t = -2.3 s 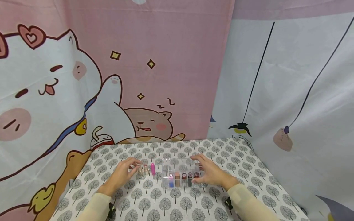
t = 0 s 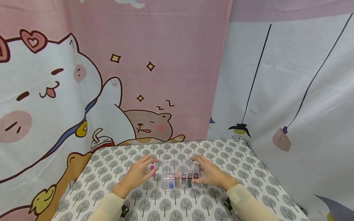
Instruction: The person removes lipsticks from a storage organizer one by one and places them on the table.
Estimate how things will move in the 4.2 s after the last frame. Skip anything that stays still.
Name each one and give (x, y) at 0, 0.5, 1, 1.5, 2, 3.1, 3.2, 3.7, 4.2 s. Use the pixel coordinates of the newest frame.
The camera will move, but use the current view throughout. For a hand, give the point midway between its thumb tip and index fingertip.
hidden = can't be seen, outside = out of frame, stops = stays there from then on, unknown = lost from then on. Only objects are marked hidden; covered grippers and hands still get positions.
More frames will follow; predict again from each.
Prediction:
left hand: (162, 166) (168, 170) (172, 172) (176, 175) (176, 176) (176, 177) (176, 176) (175, 175) (174, 172)

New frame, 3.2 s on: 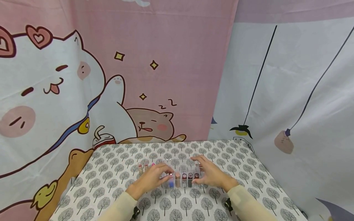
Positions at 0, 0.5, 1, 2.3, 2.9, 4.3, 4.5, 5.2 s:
pink and blue gradient lipstick: (171, 181) (171, 179) (171, 175) (161, 167) (153, 164) (136, 159) (135, 160) (133, 164)
left hand: (176, 176) (176, 174) (175, 172) (165, 163) (157, 160) (138, 156) (137, 157) (136, 160)

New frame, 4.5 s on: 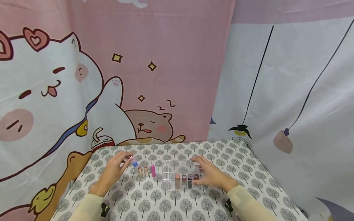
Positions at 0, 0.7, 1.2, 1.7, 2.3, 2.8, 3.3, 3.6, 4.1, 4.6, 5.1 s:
pink and blue gradient lipstick: (134, 161) (132, 165) (132, 170) stops
left hand: (136, 158) (135, 162) (136, 165) (137, 166) (137, 166) (139, 162) (144, 162) (147, 161) (153, 162) (160, 166) (166, 168)

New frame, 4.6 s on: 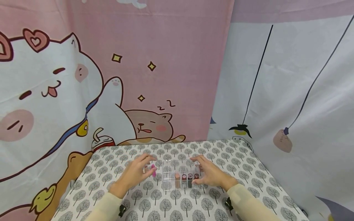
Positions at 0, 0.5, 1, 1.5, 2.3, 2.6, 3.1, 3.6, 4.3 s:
left hand: (160, 165) (166, 168) (171, 173) (176, 175) (183, 178) (183, 177) (182, 177) (182, 176) (181, 174)

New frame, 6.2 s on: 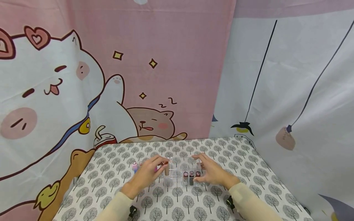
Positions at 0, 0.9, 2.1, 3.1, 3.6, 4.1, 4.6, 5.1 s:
nude peach lipstick: (166, 169) (160, 167) (155, 172) stops
left hand: (172, 165) (164, 162) (160, 169) (159, 172) (159, 170) (167, 166) (178, 168) (188, 172)

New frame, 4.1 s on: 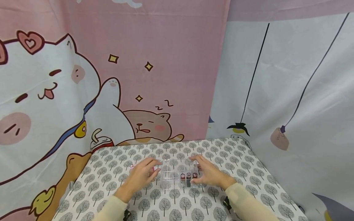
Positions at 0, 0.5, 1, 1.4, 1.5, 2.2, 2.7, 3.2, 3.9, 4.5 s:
dark red lipstick in clear case: (183, 178) (183, 178) (183, 178) (183, 178) (183, 178) (183, 178) (182, 177) (182, 177) (181, 175) (178, 172)
left hand: (164, 168) (175, 170) (184, 174) (188, 176) (188, 176) (189, 177) (189, 177) (188, 177) (186, 174) (184, 171)

